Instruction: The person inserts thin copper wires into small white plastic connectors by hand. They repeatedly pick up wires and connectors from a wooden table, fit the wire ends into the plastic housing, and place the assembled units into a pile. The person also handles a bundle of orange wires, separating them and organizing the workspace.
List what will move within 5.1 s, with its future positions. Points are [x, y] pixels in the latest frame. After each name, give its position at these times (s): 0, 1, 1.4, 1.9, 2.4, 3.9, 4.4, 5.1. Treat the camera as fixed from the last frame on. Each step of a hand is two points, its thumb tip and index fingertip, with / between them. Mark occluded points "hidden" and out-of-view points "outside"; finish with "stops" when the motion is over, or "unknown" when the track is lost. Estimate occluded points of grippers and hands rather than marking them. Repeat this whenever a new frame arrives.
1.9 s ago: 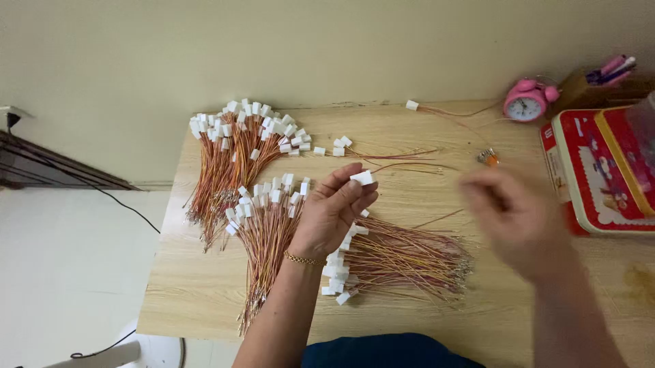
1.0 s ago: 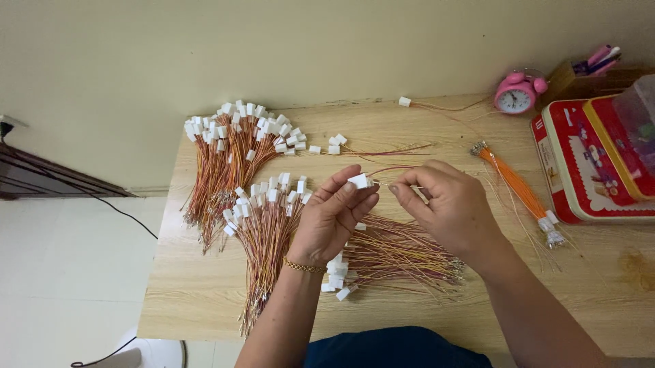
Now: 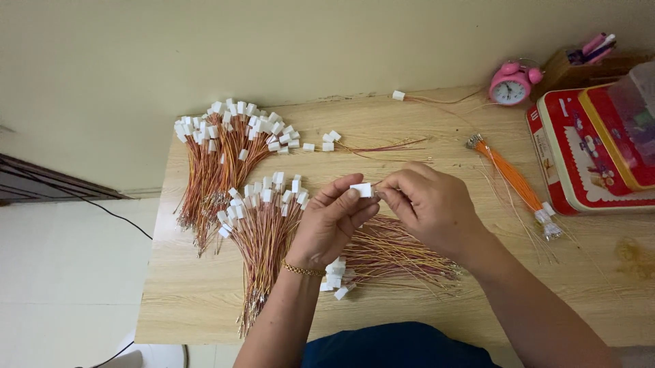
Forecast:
white connector with wires: [361, 190] [352, 204] [339, 206] hidden hidden hidden hidden hidden
white connector with wires: [308, 146] [308, 146] [308, 146] [312, 156] [319, 146] [341, 172] [335, 182] [340, 183]
thin wire with metal terminal: [401, 194] [394, 209] hidden hidden hidden hidden hidden hidden
thin wire with metal terminal: hidden hidden hidden hidden hidden [480, 176] [461, 182] [403, 200]
left hand: [351, 194]/[357, 177] [346, 206]/[350, 196] [312, 184]/[313, 175] [307, 167]/[306, 161] [320, 157]/[315, 146] [333, 185]/[334, 171] [329, 192]/[329, 177] [330, 188]/[335, 169]
right hand: [386, 189]/[386, 195] [393, 217]/[392, 209] [425, 196]/[423, 194] [489, 177]/[493, 178] [500, 163]/[503, 164] [485, 170]/[489, 176] [482, 164]/[485, 167] [404, 201]/[399, 186]

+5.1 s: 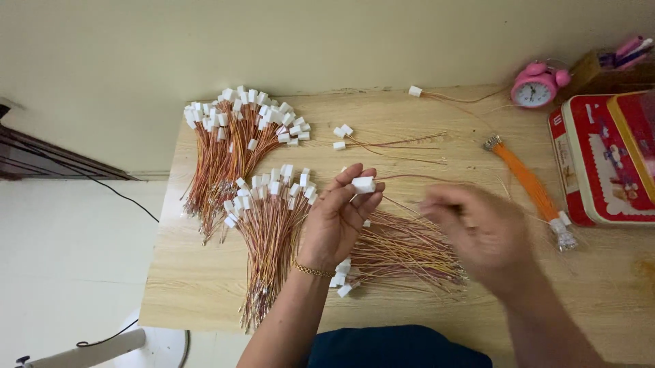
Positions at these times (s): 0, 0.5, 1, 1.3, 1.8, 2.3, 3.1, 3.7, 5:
white connector with wires: [363, 184] [374, 198] [373, 201] [375, 202] [383, 205] [380, 205] [381, 207] hidden hidden
white connector with wires: [339, 145] [339, 145] [339, 145] [339, 145] [339, 145] [339, 145] [339, 145] [339, 145] [378, 150]
thin wire with metal terminal: [430, 208] [411, 204] [431, 216] [433, 216] [421, 214] [421, 216] [402, 217] hidden hidden
left hand: [350, 186]/[356, 166] [362, 205]/[369, 178] [359, 208]/[369, 179] [362, 208]/[371, 180] [371, 212]/[379, 183] [366, 206]/[374, 182] [369, 204]/[375, 191] [343, 188]/[345, 178] [372, 159]/[375, 141]
right hand: [431, 209]/[427, 193] [406, 200]/[406, 196] [407, 206]/[409, 205] [414, 207]/[416, 208] [415, 207]/[416, 213] [404, 211]/[410, 213] [398, 217]/[397, 219] [503, 195]/[500, 196] [451, 165]/[451, 163]

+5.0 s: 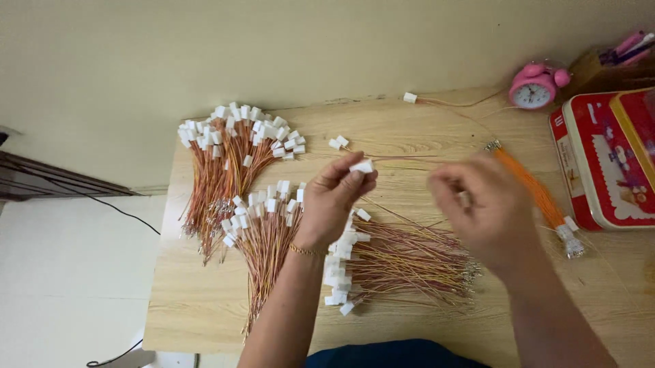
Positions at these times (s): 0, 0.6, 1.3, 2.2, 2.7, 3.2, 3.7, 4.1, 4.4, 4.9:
white connector with wires: [361, 167] [362, 200] [362, 201] [365, 208] [365, 212] [347, 212] hidden hidden hidden hidden
white connector with wires: [335, 144] [335, 144] [335, 144] [335, 144] [335, 144] [335, 144] [335, 144] [331, 158] [331, 160] [341, 199]
thin wire with metal terminal: [442, 180] [420, 223] [419, 223] [409, 226] [402, 224] hidden hidden hidden hidden hidden
left hand: [357, 176]/[359, 157] [339, 206]/[353, 188] [347, 212]/[356, 192] [350, 215]/[357, 198] [353, 217]/[360, 202] [345, 217]/[347, 210] [328, 181]/[326, 173] [323, 167]/[328, 157] [332, 171]/[327, 163] [332, 194]/[342, 180]
right hand: [435, 182]/[436, 179] [402, 218]/[406, 224] [409, 212]/[408, 222] [403, 221]/[405, 229] [390, 222]/[394, 227] [463, 212]/[464, 213] [496, 194]/[503, 203] [565, 191]/[562, 197] [605, 182]/[597, 161] [409, 208]/[412, 204]

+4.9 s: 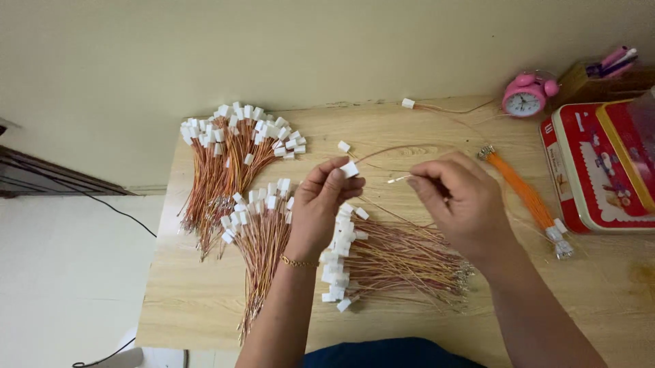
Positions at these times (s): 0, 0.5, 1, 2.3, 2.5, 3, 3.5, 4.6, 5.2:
white connector with wires: [349, 170] [358, 218] [365, 221] [377, 227] [368, 219] hidden hidden hidden hidden
thin wire with metal terminal: [420, 177] [413, 217] [415, 220] [397, 238] [398, 230] hidden hidden hidden hidden
thin wire with metal terminal: hidden hidden hidden [506, 202] [506, 202] [457, 183] [458, 165] [423, 192] [431, 209]
left hand: [337, 173]/[346, 162] [344, 202]/[357, 190] [349, 203]/[362, 191] [348, 221]/[355, 215] [341, 217]/[348, 209] [334, 207]/[336, 202] [375, 168]/[373, 157] [406, 189]/[414, 189] [407, 200]/[411, 206]
right hand: [411, 181]/[414, 177] [393, 214]/[394, 215] [393, 215]/[395, 218] [382, 232]/[393, 205] [402, 232]/[399, 231] [453, 187]/[457, 184] [456, 164]/[462, 169] [425, 198]/[428, 194] [428, 206]/[428, 216]

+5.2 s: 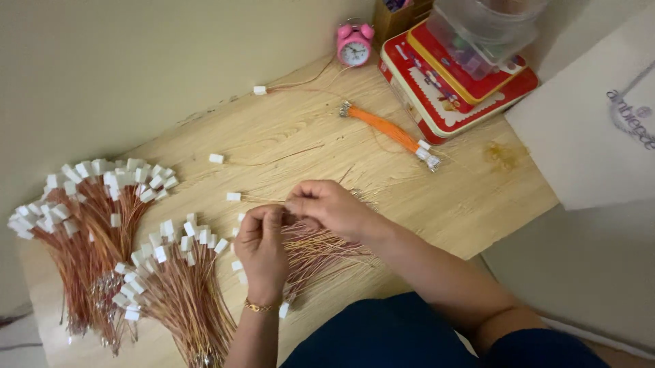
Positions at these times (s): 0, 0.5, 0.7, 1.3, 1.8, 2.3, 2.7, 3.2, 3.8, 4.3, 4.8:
white connector with wires: [216, 158] [216, 158] [216, 158] [214, 172] [188, 167] [194, 233] [211, 235] [211, 238] [221, 239] [230, 244] [234, 244]
thin wire with metal terminal: [286, 209] [297, 186] [327, 138] [321, 140] [314, 143] [237, 227] [249, 232] [253, 236] [253, 238] [246, 245] [244, 243]
left hand: [272, 205]/[279, 208] [239, 192]/[254, 189] [212, 184]/[208, 178] [210, 178]/[214, 171] [194, 176]/[190, 158] [183, 237]/[179, 213] [211, 245]/[203, 219] [207, 250]/[203, 221] [213, 246]/[210, 224] [224, 253]/[220, 236] [228, 253]/[225, 238]
right hand: [289, 203]/[295, 212] [302, 191]/[303, 188] [326, 143]/[333, 138] [334, 107]/[335, 101] [308, 140]/[306, 125] [229, 233]/[232, 229] [239, 235]/[244, 237] [243, 238]/[253, 242] [242, 240]/[246, 237] [241, 245]/[248, 244] [245, 242]/[249, 240]

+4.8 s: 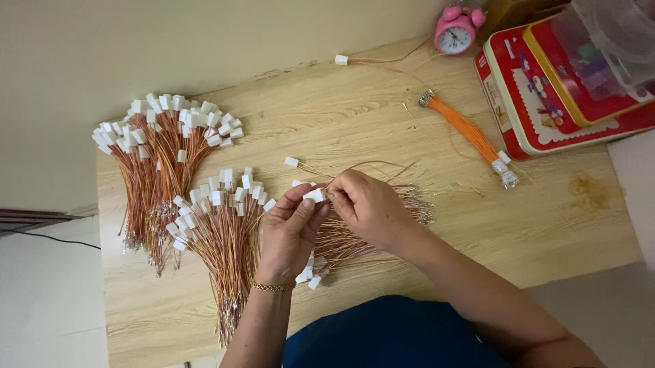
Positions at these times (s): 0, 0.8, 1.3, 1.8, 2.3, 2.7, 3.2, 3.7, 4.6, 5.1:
white connector with wires: [504, 156] [504, 156] [543, 137] [322, 185] [290, 172] [299, 174] [299, 195] [312, 189] [313, 192] [322, 193]
left hand: [307, 203]/[307, 188] [313, 205]/[313, 193] [304, 191]/[302, 177] [312, 179]/[320, 176] [278, 163]/[289, 157] [294, 180]/[293, 156] [283, 188]/[293, 177] [301, 190]/[312, 165] [296, 188]/[315, 170] [302, 192]/[320, 173]
right hand: [333, 196]/[336, 196] [530, 184]/[539, 191] [545, 151]/[551, 149] [393, 134]/[396, 138] [417, 120]/[421, 123] [463, 104]/[468, 98] [360, 192]/[357, 183] [360, 186]/[365, 190] stops

